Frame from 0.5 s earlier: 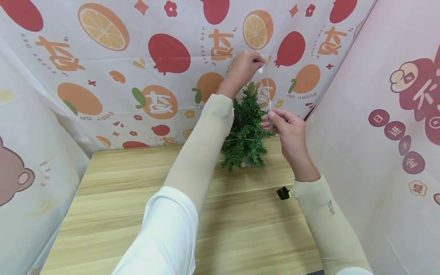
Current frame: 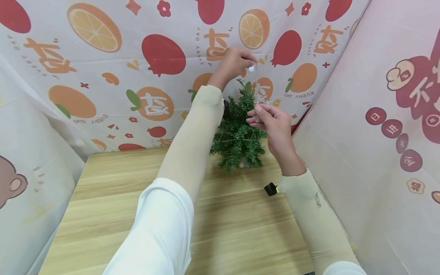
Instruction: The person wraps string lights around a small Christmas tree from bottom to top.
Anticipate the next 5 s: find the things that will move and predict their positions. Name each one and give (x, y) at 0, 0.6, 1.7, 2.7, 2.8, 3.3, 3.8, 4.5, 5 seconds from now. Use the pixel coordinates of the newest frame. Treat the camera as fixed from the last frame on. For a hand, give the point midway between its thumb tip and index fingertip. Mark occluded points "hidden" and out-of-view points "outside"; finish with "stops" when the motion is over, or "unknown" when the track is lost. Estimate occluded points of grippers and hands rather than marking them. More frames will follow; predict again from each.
string lights with white bulbs: (252, 70) (244, 77) (222, 98) (229, 115) (230, 115) (232, 118) (237, 125) (236, 123) (240, 111)
left hand: (244, 62) (236, 69) (213, 89) (217, 107) (217, 107) (220, 109) (228, 109) (233, 107) (233, 91)
right hand: (243, 105) (236, 101) (215, 126) (260, 115) (261, 113) (259, 104) (258, 102) (251, 93) (233, 89)

